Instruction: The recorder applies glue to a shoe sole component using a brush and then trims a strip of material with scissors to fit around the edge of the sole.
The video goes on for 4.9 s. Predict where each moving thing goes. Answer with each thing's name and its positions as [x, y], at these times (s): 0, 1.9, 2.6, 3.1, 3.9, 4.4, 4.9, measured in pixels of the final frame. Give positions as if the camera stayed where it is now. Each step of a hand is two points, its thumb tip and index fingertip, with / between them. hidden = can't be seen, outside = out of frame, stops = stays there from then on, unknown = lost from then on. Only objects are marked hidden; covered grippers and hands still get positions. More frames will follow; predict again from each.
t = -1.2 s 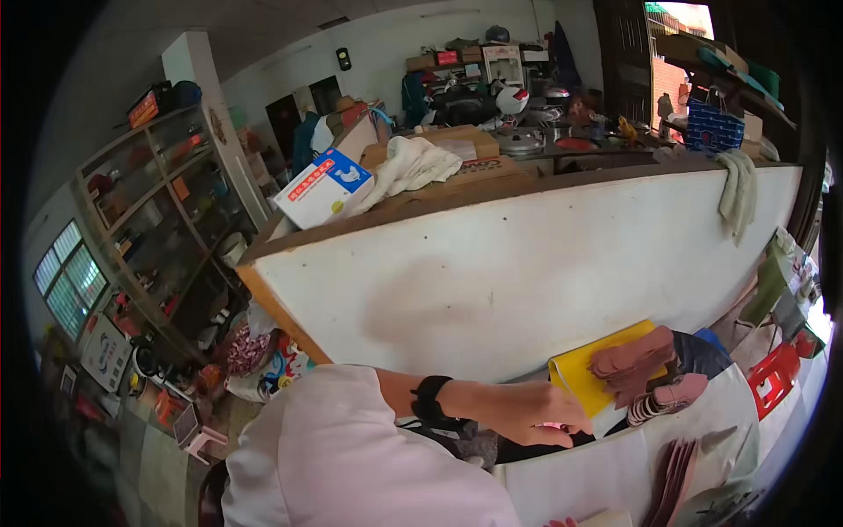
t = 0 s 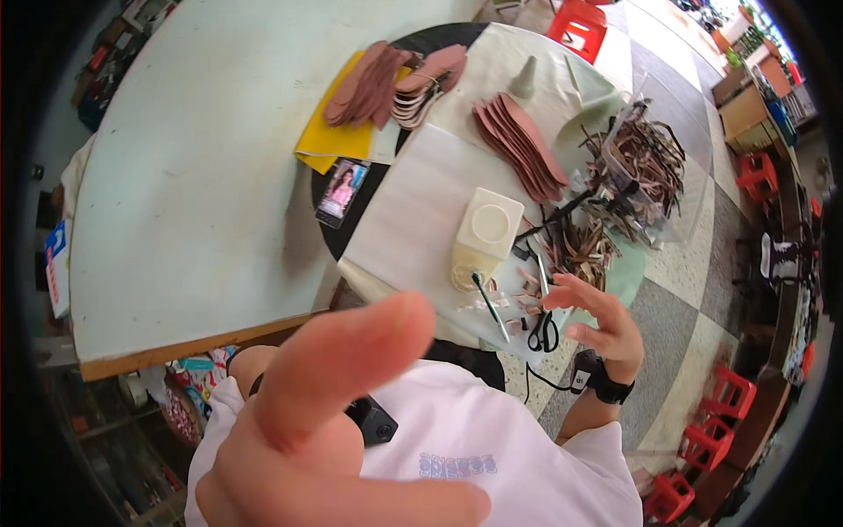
reddish-brown shoe insole: hidden [535, 128] [443, 345] [424, 290] [417, 267] [399, 261] [362, 256]
left hand: outside [421, 317]/[429, 292] [371, 300]/[422, 325] [385, 345]/[400, 339] [394, 315]/[411, 300] [379, 324]/[402, 294] [332, 337]/[363, 282]
right hand: [564, 335]/[558, 277] [562, 158]/[569, 149] [506, 367]/[493, 352] [501, 332]/[506, 323] [510, 336]/[509, 313] [504, 339]/[504, 323] [497, 321]/[497, 305]

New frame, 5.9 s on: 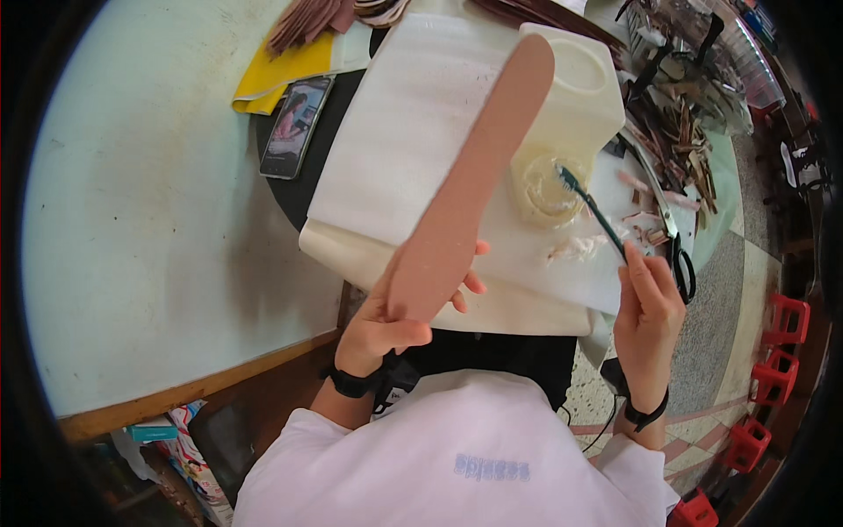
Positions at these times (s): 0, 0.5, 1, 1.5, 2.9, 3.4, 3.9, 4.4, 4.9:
reddish-brown shoe insole: [468, 184] [499, 189] [485, 173] [522, 173] [531, 183] [531, 200] [521, 210] [506, 216] [485, 204]
teal and white toothbrush: [602, 221] [602, 219] [621, 217] [622, 175] [625, 200] [634, 211] [642, 214] stops
left hand: [424, 341]/[450, 232] [447, 284]/[447, 238] [400, 248]/[393, 220] [437, 235]/[439, 207] [436, 237]/[438, 212] [434, 253]/[439, 229] [425, 265]/[426, 240] [408, 272]/[408, 247] [391, 268]/[387, 246]
right hand: [629, 276]/[628, 245] [627, 274]/[631, 252] [645, 275]/[647, 254] [662, 243]/[663, 212] [651, 259]/[662, 226] [651, 267]/[662, 239] [656, 269]/[669, 243] [657, 267]/[668, 243] [650, 263]/[660, 238]

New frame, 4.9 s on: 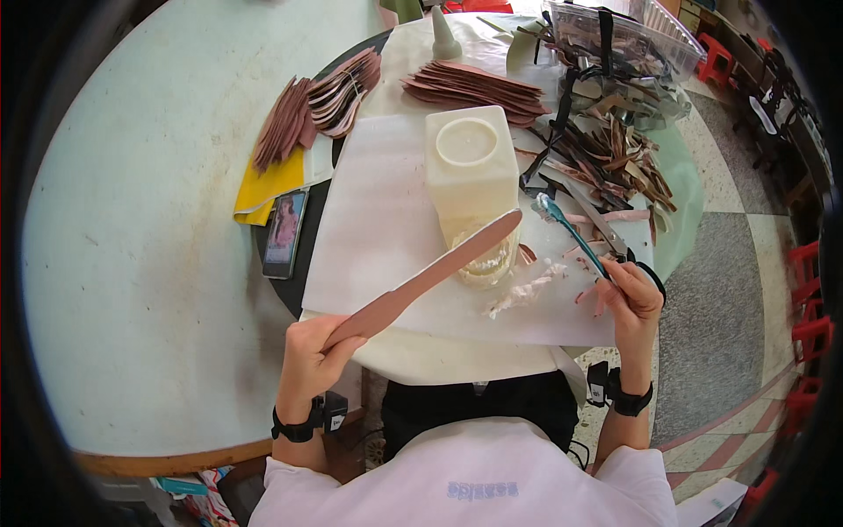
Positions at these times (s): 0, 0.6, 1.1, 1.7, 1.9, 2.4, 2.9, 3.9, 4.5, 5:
reddish-brown shoe insole: [428, 278] [425, 279] [423, 268] [462, 257] [462, 244] [480, 255] [481, 266] [459, 256] [423, 264] [426, 259]
teal and white toothbrush: [581, 241] [564, 239] [560, 236] [597, 241] [600, 261] [560, 300] [563, 305] [611, 244] [520, 260] [511, 257]
left hand: [361, 339]/[355, 322] [358, 341]/[351, 328] [364, 335]/[356, 323] [410, 324]/[407, 298] [415, 319]/[421, 282] [423, 329]/[443, 289] [419, 341]/[446, 298] [397, 343]/[423, 302] [384, 345]/[405, 311] [385, 334]/[409, 303]
right hand: [599, 288]/[601, 262] [590, 288]/[590, 261] [576, 290]/[575, 263] [606, 291]/[601, 270] [610, 304]/[604, 285] [574, 322]/[576, 299] [575, 326]/[579, 302] [610, 291]/[615, 269] [555, 287]/[552, 270] [544, 283]/[544, 272]

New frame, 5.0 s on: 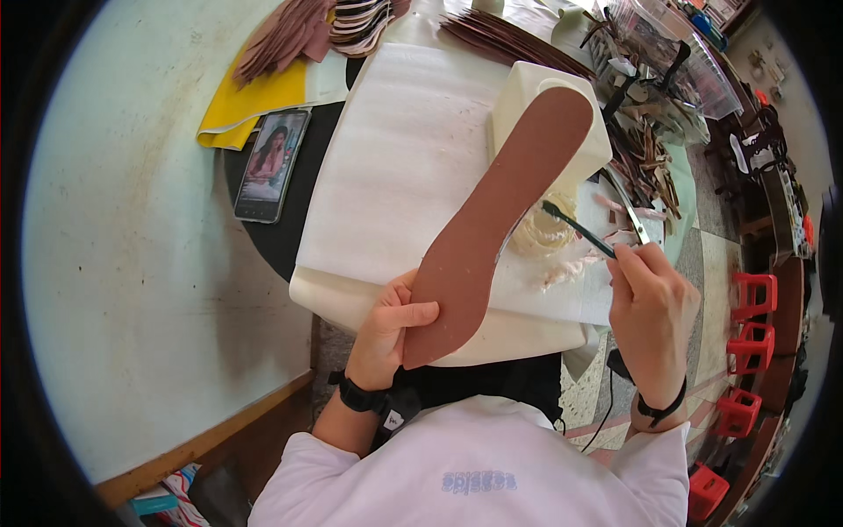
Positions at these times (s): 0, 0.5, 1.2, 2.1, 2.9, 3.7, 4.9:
reddish-brown shoe insole: [490, 221] [491, 232] [500, 245] [509, 243] [518, 247] [515, 240] [503, 250]
teal and white toothbrush: [589, 237] [603, 254] [650, 238] [631, 241] [601, 270] [582, 288] [648, 219]
left hand: [434, 309]/[452, 270] [432, 319]/[455, 269] [424, 319]/[451, 276] [438, 317]/[467, 280] [448, 320]/[479, 279] [439, 316]/[472, 275] [431, 322]/[461, 289]
right hand: [620, 269]/[622, 259] [631, 289]/[636, 275] [659, 283]/[671, 263] [639, 282]/[655, 265] [616, 300]/[631, 285] [605, 312]/[616, 293] [655, 256]/[661, 236]

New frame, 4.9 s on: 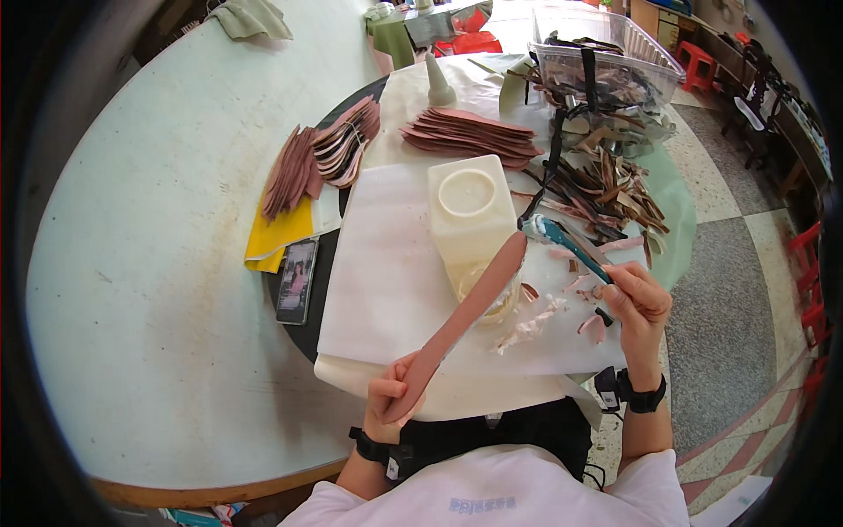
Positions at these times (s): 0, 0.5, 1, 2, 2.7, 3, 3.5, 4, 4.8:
reddish-brown shoe insole: [461, 323] [461, 336] [439, 334] [425, 335] stops
teal and white toothbrush: [585, 258] [586, 277] [533, 252] [523, 272] [517, 311] [534, 281] [521, 300] [521, 301] [532, 296]
left hand: [402, 384]/[431, 358] [394, 398]/[431, 359] [381, 404]/[415, 363] [377, 403]/[408, 364] [376, 402]/[408, 364] [376, 404]/[408, 368] [378, 404]/[407, 365] [384, 397]/[406, 361] [377, 401]/[406, 364]
right hand: [604, 291]/[605, 269] [603, 309]/[604, 285] [559, 299]/[555, 277] [555, 312]/[556, 287] [549, 336]/[553, 312] [558, 323]/[565, 298] [550, 332]/[556, 307] [550, 333]/[558, 310] [557, 326]/[566, 303]

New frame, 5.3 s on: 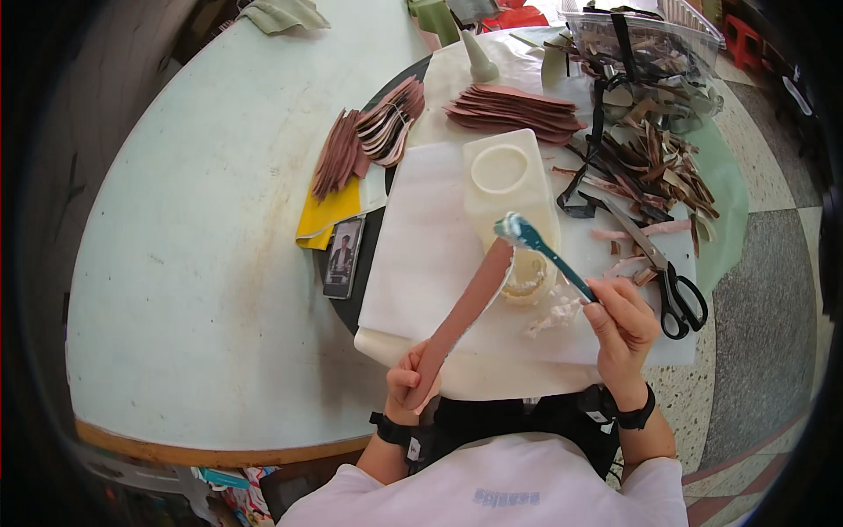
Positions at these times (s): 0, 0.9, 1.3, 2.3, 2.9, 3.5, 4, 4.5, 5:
reddish-brown shoe insole: [461, 319] [456, 269] [464, 270] [448, 283] [454, 283] [421, 266] [428, 272] [426, 276] [429, 282]
teal and white toothbrush: [564, 269] [573, 296] [564, 280] [570, 286] stops
left hand: [407, 380]/[442, 345] [412, 343]/[413, 305] [419, 341]/[419, 303] [437, 341]/[432, 310] [428, 338]/[431, 310] [403, 339]/[403, 307] [403, 340]/[409, 303] [409, 338]/[411, 301] [415, 335]/[413, 304]
right hand: [586, 308]/[589, 282] [609, 323]/[611, 305] [603, 306]/[600, 286] [648, 278]/[674, 247] [642, 285]/[667, 261] [602, 344]/[613, 330] [528, 391]/[522, 371] [538, 373]/[531, 356] [521, 416]/[500, 399]

